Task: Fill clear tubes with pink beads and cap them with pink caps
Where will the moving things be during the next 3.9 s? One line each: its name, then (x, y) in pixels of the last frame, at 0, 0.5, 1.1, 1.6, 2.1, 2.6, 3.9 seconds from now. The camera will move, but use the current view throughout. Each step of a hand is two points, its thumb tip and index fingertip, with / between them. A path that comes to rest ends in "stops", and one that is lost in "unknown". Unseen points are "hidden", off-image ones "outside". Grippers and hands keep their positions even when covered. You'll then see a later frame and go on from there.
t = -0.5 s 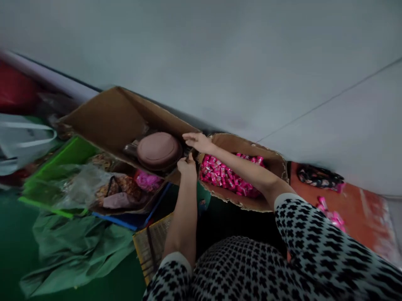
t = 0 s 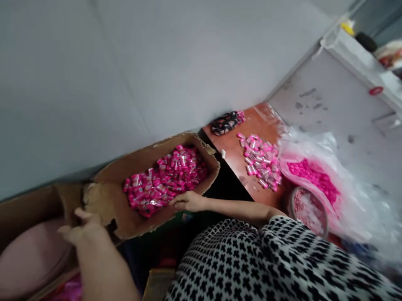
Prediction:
clear plastic tube: hidden hidden (309, 203) (308, 200) (314, 205) (290, 204) (309, 201)
right hand: (174, 207)/(167, 207) (253, 201)/(247, 199) (310, 205)/(307, 201) (308, 200)/(306, 199) (322, 208)/(316, 202) (293, 207)/(288, 206) (312, 202)/(308, 199)

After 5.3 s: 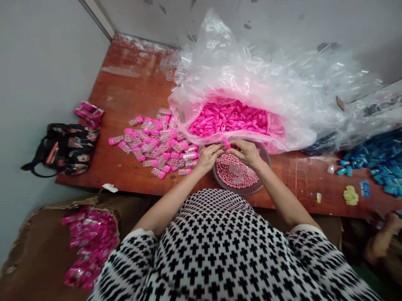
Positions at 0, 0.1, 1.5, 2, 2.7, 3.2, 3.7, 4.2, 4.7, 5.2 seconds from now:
clear plastic tube: (224, 148) (225, 151) (222, 154) (205, 152) hidden hidden hidden hidden hidden hidden
pink cap: (226, 143) (227, 147) (223, 149) (207, 147) hidden hidden hidden hidden hidden hidden
clear plastic tube: hidden hidden hidden hidden hidden hidden (242, 162) (235, 169) (230, 162) (234, 163)
left hand: (223, 150)/(226, 146) (224, 154)/(228, 151) (222, 153)/(221, 151) (205, 153)/(203, 150) (191, 141)/(191, 136) (210, 137)/(213, 134) (226, 164)/(229, 161) (234, 169)/(235, 168) (221, 163)/(223, 159) (232, 164)/(233, 160)
right hand: (228, 150)/(227, 147) (228, 154)/(230, 153) (218, 161)/(223, 145) (207, 163)/(211, 139) (216, 129)/(215, 128) (226, 134)/(223, 134) (239, 167)/(239, 163) (236, 170)/(236, 167) (233, 165)/(230, 165) (235, 168)/(235, 158)

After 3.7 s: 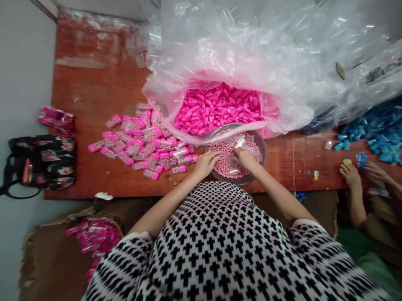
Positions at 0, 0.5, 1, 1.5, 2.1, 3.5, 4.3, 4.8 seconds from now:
clear plastic tube: (236, 152) (230, 161) (225, 154) (227, 155) (216, 153) (223, 146) (225, 157) (221, 152)
pink cap: hidden hidden hidden hidden hidden (229, 143) (229, 156) (227, 151)
left hand: (219, 157)/(222, 154) (228, 161)/(229, 160) (214, 157)/(215, 152) (225, 156)/(227, 151) (220, 156)/(221, 152) (222, 148)/(223, 144) (227, 158)/(230, 153) (223, 155)/(224, 149)
right hand: (234, 157)/(233, 153) (230, 162)/(231, 158) (228, 156)/(225, 156) (229, 161)/(228, 150) (232, 157)/(231, 153) (231, 147)/(227, 140) (228, 161)/(229, 158) (237, 153)/(232, 149)

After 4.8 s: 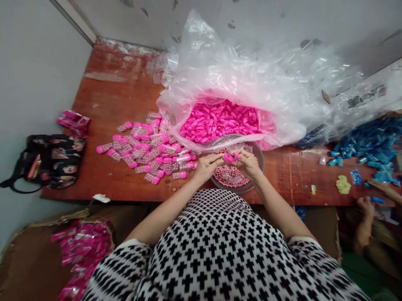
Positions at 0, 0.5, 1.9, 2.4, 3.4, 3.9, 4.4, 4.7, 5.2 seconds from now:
clear plastic tube: hidden hidden hidden (234, 152) (228, 160) stops
left hand: (224, 161)/(225, 155) (220, 162)/(224, 160) (166, 155)/(162, 149) (221, 163)/(222, 158) (227, 165)/(226, 159) (226, 167)/(225, 169) (215, 167)/(216, 166) (226, 164)/(227, 158) (228, 163)/(230, 158)
right hand: (238, 158)/(233, 155) (220, 160)/(220, 161) (217, 165)/(215, 167) (232, 153)/(232, 150) (232, 163)/(232, 158) unknown

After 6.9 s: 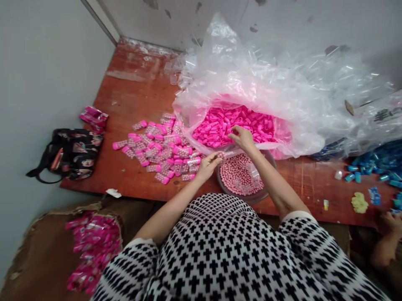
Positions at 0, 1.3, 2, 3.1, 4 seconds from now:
clear plastic tube: (220, 156) (231, 168) (225, 166) hidden hidden
pink cap: (230, 134) (238, 169) (232, 165) hidden hidden
left hand: (222, 159)/(223, 153) (231, 172)/(233, 165) (225, 167)/(228, 160) (240, 179)/(239, 176) (236, 174)/(236, 166)
right hand: (229, 135)/(231, 133) (249, 170)/(242, 166) (237, 162)/(228, 165) (242, 180)/(243, 169) (239, 176)/(240, 168)

